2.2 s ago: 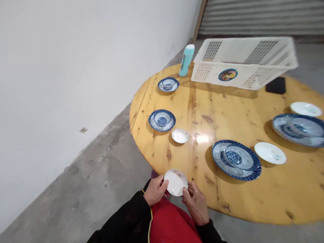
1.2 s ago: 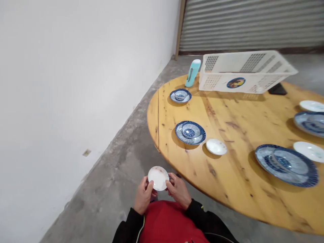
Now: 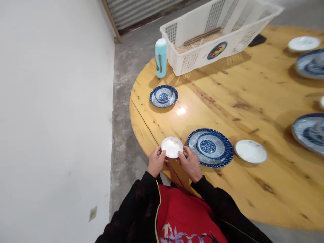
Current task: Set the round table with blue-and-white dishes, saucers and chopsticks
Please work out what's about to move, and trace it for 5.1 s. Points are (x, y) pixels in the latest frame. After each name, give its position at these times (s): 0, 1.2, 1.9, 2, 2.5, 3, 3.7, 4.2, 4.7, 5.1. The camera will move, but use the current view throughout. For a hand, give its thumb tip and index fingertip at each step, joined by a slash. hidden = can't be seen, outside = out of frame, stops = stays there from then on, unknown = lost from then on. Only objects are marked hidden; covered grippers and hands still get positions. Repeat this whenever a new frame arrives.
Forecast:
small white saucer: (172, 147) (174, 115) (174, 113) (174, 112) (175, 112) (175, 112) (175, 111) (174, 112) (175, 109) (175, 109)
right hand: (178, 151)/(178, 149) (177, 122)/(179, 121) (177, 120)/(180, 119) (177, 120)/(181, 118) (178, 120)/(180, 118) (178, 119)/(180, 118) (178, 119)/(179, 118) (177, 118)/(179, 118) (176, 120)/(179, 121) (168, 149)/(168, 152)

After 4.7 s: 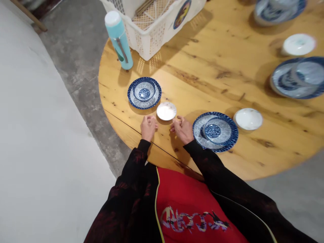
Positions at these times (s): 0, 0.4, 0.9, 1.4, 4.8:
left hand: (153, 116)/(153, 119) (155, 133)/(154, 134) (226, 171)/(223, 169) outside outside
right hand: (172, 119)/(173, 117) (183, 159)/(181, 158) (272, 198)/(251, 186) outside outside

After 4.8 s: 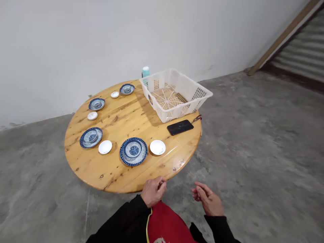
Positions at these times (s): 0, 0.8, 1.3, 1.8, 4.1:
bunch of wooden chopsticks: (182, 99) (182, 99) (182, 99) (185, 101) (184, 127)
left hand: (164, 185)/(167, 188) (159, 155)/(161, 153) (163, 147)/(162, 148) (161, 144)/(160, 146) unknown
right hand: (196, 185)/(195, 185) (194, 92)/(193, 92) (182, 102)/(184, 102) (181, 105)/(184, 103) (173, 134)/(180, 142)

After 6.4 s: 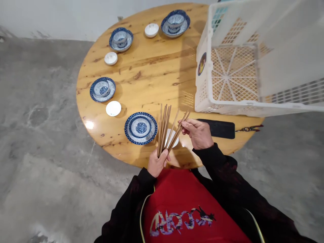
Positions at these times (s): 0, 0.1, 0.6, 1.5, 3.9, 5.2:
bunch of wooden chopsticks: (164, 131) (161, 132) (155, 137) (158, 141) (150, 138) (137, 185)
pair of wooden chopsticks: (178, 131) (177, 131) (174, 132) (171, 137) (168, 138) (168, 138)
left hand: (168, 149)/(168, 157) (166, 149)/(167, 158) (162, 154)/(163, 158) (162, 158)/(162, 160) (148, 157)/(150, 158) (149, 207)/(148, 199)
right hand: (181, 123)/(181, 127) (179, 123)/(181, 128) (177, 119)/(179, 121) (171, 127)/(174, 128) (186, 160)/(185, 162) (174, 202)/(170, 194)

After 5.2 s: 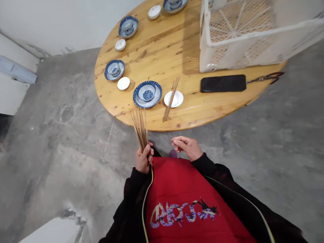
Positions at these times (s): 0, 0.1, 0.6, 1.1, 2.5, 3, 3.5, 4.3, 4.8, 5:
bunch of wooden chopsticks: (141, 131) (141, 129) (110, 120) (113, 114) (115, 93) (115, 92) (114, 91) (129, 92) (123, 90) (121, 90)
left hand: (151, 144)/(152, 145) (148, 143)/(150, 144) (113, 131)/(118, 133) (111, 125)/(117, 129) (116, 104)/(119, 108) (115, 103)/(119, 107) (114, 102)/(118, 106) (119, 103)/(125, 109) (115, 101)/(122, 107) (114, 100)/(121, 105)
right hand: (174, 140)/(173, 141) (173, 138)/(173, 139) (173, 122)/(175, 124) (176, 102)/(179, 104) (173, 98)/(175, 100) (172, 98)/(175, 101) (172, 97)/(176, 100) (126, 86)/(130, 91) (121, 85)/(126, 93) (120, 83)/(125, 91)

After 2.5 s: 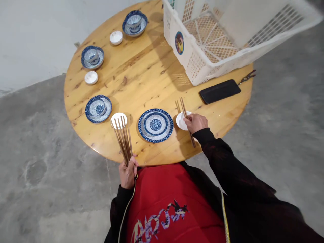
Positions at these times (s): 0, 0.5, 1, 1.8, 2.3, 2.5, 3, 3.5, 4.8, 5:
bunch of wooden chopsticks: (124, 141) (122, 140) (121, 140) (145, 135) (137, 136) (132, 136) (101, 140) (111, 136) (104, 138) (106, 136)
pair of wooden chopsticks: hidden hidden hidden (151, 134) (144, 136) (141, 136) (133, 144) (132, 140) (118, 129) (121, 127)
left hand: (134, 157)/(136, 156) (132, 156)/(134, 156) (131, 155)/(133, 155) (143, 156)/(147, 157) (136, 157)/(142, 157) (132, 154)/(138, 153) (111, 150)/(116, 149) (118, 148)/(123, 147) (111, 149)/(114, 150) (114, 147)/(116, 148)
right hand: (185, 119)/(186, 119) (184, 120)/(185, 120) (185, 119)/(187, 119) (148, 135)/(150, 136) (138, 135)/(144, 139) (136, 134)/(143, 138) (131, 145)/(131, 144) (129, 141)/(130, 141) (116, 123)/(121, 124) (117, 121)/(123, 122)

